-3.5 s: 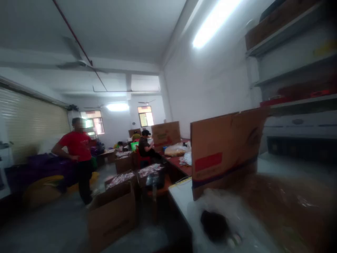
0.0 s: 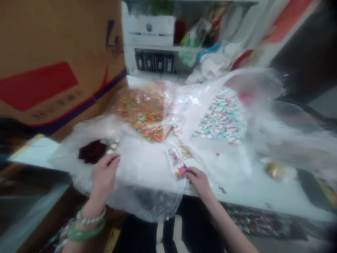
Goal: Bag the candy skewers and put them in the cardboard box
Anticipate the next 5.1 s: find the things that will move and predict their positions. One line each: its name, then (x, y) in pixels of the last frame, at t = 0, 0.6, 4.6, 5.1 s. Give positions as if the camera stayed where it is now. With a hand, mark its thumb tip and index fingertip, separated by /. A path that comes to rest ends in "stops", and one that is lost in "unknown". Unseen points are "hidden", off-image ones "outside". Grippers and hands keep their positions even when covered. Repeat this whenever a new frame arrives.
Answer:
left hand: (120, 157)/(120, 156) (156, 182)/(159, 182) (157, 179)/(155, 182) (156, 180)/(157, 181)
right hand: (187, 174)/(184, 174) (183, 164)/(181, 163) unknown

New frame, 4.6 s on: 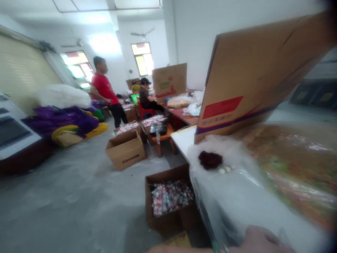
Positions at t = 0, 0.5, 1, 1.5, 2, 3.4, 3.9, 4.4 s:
small clear printed candy bag: hidden hidden outside outside outside outside (221, 168) (219, 170)
left hand: outside outside outside outside outside/(314, 250) outside (223, 170)/(222, 169) (224, 172)/(222, 170)

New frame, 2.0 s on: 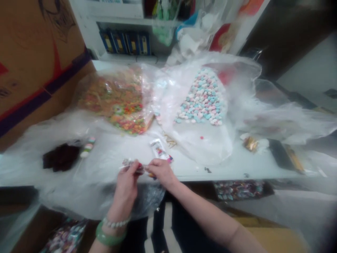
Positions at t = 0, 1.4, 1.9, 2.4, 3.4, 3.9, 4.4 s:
pastel marshmallow candy skewer: (88, 148) (88, 148) (88, 148) (88, 148) (145, 154) (135, 161) (136, 141)
small clear printed candy bag: (136, 167) (143, 163) (68, 170) (69, 175) (95, 164) (110, 158) (125, 157)
left hand: (139, 160)/(137, 164) (148, 160)/(146, 162) (73, 169)/(71, 170) (76, 170)/(72, 170) unknown
right hand: (145, 167)/(148, 170) (153, 167)/(152, 170) (107, 154)/(105, 152) (105, 175)/(100, 178) (159, 176)/(159, 180) (159, 176)/(156, 182) (150, 166)/(150, 168)

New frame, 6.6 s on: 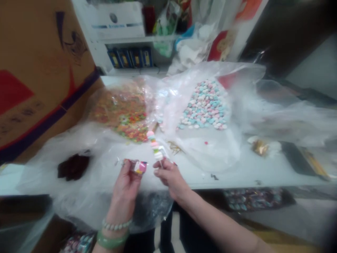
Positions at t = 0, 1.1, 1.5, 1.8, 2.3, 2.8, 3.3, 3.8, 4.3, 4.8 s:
pastel marshmallow candy skewer: (155, 145) (144, 150) (163, 139) (164, 156) (151, 166) (152, 169) (149, 171) (148, 176) (142, 177) (145, 176)
small clear printed candy bag: (135, 167) (150, 165) (149, 162) (139, 163) (133, 162) (135, 160) (135, 163) (132, 165) (125, 167) (128, 165)
left hand: (130, 160)/(128, 161) (154, 162)/(152, 156) (146, 161)/(147, 161) (133, 161)/(136, 158) (129, 159)/(129, 160) (139, 159)/(140, 161) (143, 163)/(143, 164) (141, 167)/(143, 168) (135, 168)/(136, 168) (138, 168)/(140, 167)
right hand: (156, 173)/(157, 169) (161, 166)/(159, 166) (168, 157)/(167, 161) (176, 170)/(170, 169) (174, 177)/(165, 174) (170, 184)/(167, 190) (169, 183)/(166, 187) (164, 193)/(165, 192) (160, 195)/(159, 195) (160, 191)/(160, 191)

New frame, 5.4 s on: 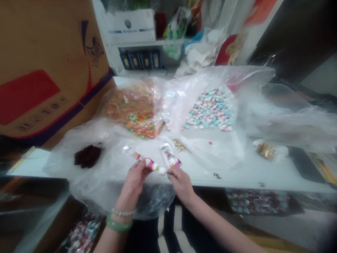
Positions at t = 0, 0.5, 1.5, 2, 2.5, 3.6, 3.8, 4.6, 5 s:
pastel marshmallow candy skewer: (152, 165) (150, 167) (151, 166) (155, 170) (148, 174) (147, 167) (149, 166) (145, 168) (149, 166)
small clear printed candy bag: (138, 157) (139, 157) (137, 160) (145, 165) (136, 170) (139, 163) (141, 163) (140, 163) (144, 162)
left hand: (147, 159)/(148, 161) (145, 159)/(147, 162) (144, 159)/(148, 164) (146, 165)/(150, 168) (140, 167)/(146, 170) (137, 159)/(142, 161) (143, 160)/(147, 162) (136, 159)/(141, 158) (140, 158)/(148, 159)
right hand: (169, 176)/(167, 178) (165, 181)/(165, 179) (168, 174)/(163, 176) (162, 181)/(160, 180) (153, 184)/(153, 185) (160, 176)/(159, 175) (161, 176)/(159, 176) (159, 180)/(157, 183) (161, 178)/(161, 180)

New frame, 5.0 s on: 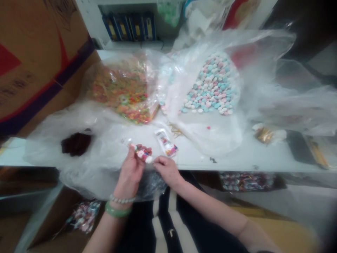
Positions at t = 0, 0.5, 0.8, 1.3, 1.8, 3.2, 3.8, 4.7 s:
pastel marshmallow candy skewer: (142, 154) (144, 152) (145, 149) (146, 150) (144, 151) (147, 151) (149, 151) (145, 153)
left hand: (132, 145)/(140, 147) (133, 146)/(139, 144) (137, 145)/(141, 144) (138, 144)/(143, 144) (130, 144)/(136, 142) (147, 146)/(145, 148) (148, 148)/(149, 150) (138, 143)/(141, 146)
right hand: (155, 165)/(155, 168) (156, 161)/(157, 164) (159, 160)/(159, 163) (158, 161)/(159, 163) (158, 163)/(159, 165) (158, 161)/(159, 162) (158, 157)/(163, 162) (159, 160)/(157, 163)

